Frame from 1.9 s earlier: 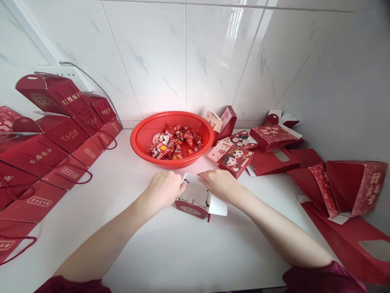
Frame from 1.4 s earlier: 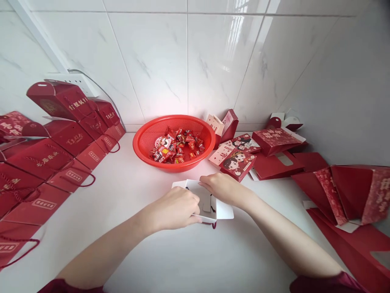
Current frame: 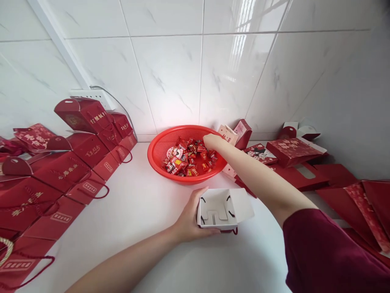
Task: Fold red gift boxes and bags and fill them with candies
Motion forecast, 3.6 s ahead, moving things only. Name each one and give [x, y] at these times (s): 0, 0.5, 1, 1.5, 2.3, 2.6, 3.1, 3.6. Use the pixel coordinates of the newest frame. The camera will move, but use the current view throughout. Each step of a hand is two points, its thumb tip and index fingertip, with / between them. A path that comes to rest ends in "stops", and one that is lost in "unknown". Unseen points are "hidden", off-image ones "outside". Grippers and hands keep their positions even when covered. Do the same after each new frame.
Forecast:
red candy packet with black character: hidden [195, 149] [205, 151] [232, 153] [205, 158] [206, 158] [210, 149] [212, 151]
left hand: [218, 237]/[207, 188] [216, 234]/[208, 188] [217, 232]/[206, 186] [204, 165]/[205, 161] [217, 163]/[213, 167] [218, 165]/[215, 166] [217, 160]/[219, 156] [215, 164]/[213, 166]
right hand: [201, 149]/[202, 145] [197, 151]/[197, 148] [203, 149]/[200, 146] [235, 156]/[231, 139] [220, 158]/[217, 164] [220, 157]/[218, 164] [220, 157]/[219, 163] [221, 160]/[220, 158]

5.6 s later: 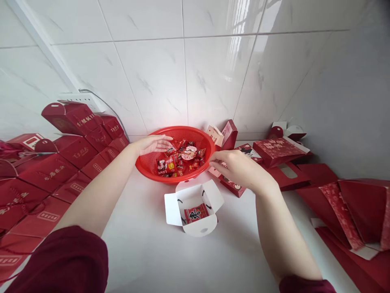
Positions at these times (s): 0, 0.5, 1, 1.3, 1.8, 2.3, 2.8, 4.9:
pink, white and green candy packet: hidden hidden hidden [178, 152] [178, 143] [187, 158] [186, 160] hidden
left hand: [172, 142]/[172, 146] [176, 150]/[174, 151] unknown
right hand: [214, 162]/[211, 168] [197, 171]/[195, 175] [197, 171]/[196, 177] [197, 172]/[195, 176] [196, 170]/[195, 174] [191, 170]/[194, 178] [185, 179]/[188, 185] [195, 201]/[194, 207]

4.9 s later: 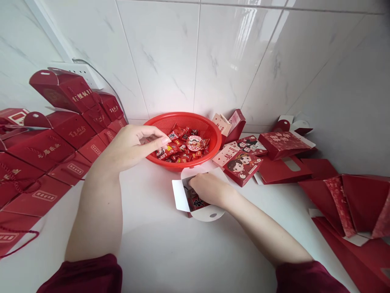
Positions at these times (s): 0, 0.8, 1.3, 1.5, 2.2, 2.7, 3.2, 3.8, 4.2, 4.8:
small red and yellow candy: hidden hidden hidden hidden [176, 156] [187, 143] [196, 147] [196, 144] [199, 142] [200, 143]
left hand: [170, 141]/[171, 143] [181, 150]/[184, 152] [169, 143]/[169, 145] [169, 143]/[169, 146] [169, 144]/[169, 147] [170, 138]/[173, 139] [197, 149]/[194, 157] [190, 144]/[184, 155] [190, 146]/[181, 156] [192, 145]/[184, 152]
right hand: [200, 187]/[198, 193] [202, 148]/[194, 153] [186, 151]/[176, 151] [181, 149]/[176, 154] [184, 165]/[179, 166] [185, 148]/[182, 141] [200, 142]/[199, 146] [205, 140]/[207, 145] [200, 148]/[200, 145] [198, 147]/[196, 144]

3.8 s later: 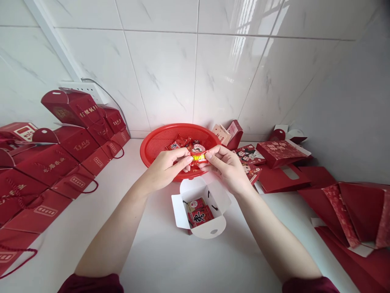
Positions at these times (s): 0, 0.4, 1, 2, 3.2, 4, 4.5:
small red and yellow candy: [199, 157] [201, 156] [202, 156] [199, 154] [198, 166] [198, 210] [198, 210]
left hand: [193, 157]/[187, 168] [193, 159]/[184, 169] [195, 158]/[188, 165] [198, 153]/[206, 152] [197, 167]/[201, 165] [183, 168]/[186, 167] [176, 204]/[177, 200]
right hand: [207, 154]/[209, 158] [203, 161]/[202, 158] [201, 161]/[199, 157] [200, 163]/[200, 165] [203, 168]/[199, 165] [202, 192]/[212, 202] [237, 200]/[236, 201]

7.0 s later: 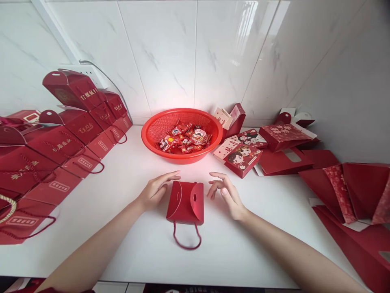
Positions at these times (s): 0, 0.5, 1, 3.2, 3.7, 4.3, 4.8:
red gift box with cord handle: [186, 203] [182, 198] [171, 188] [41, 97] stops
red floral paper gift bag: [369, 192] [369, 192] [369, 192] [369, 192] [295, 187] [234, 183] [197, 168]
left hand: [168, 184]/[179, 172] [183, 224]/[193, 192] [170, 197]/[176, 178] [199, 204]/[211, 186] [199, 207]/[210, 187] [193, 147]/[215, 166] [190, 162]/[194, 161]
right hand: [221, 188]/[211, 175] [201, 214]/[193, 197] [205, 200]/[198, 186] unknown

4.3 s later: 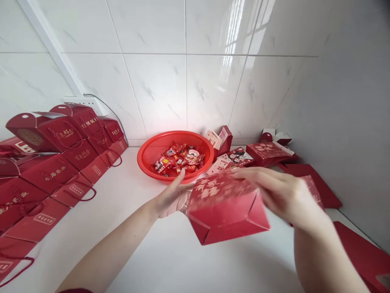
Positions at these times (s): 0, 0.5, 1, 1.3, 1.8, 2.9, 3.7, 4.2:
red floral paper gift bag: [227, 208] [193, 193] [192, 200] [199, 207] [199, 208] [201, 216] [192, 200] [192, 205]
left hand: [188, 172]/[210, 189] [186, 187]/[190, 185] [176, 187]/[180, 194] [190, 189]/[196, 189] [191, 190]/[196, 196] [195, 219]/[190, 215] [180, 189]/[178, 202] [182, 193]/[172, 194]
right hand: [253, 183]/[236, 180] [222, 186]/[216, 180] [210, 205]/[198, 209] [203, 188]/[194, 197] [206, 192]/[196, 198] [220, 205]/[211, 215] [207, 186]/[200, 186] [199, 190]/[210, 198]

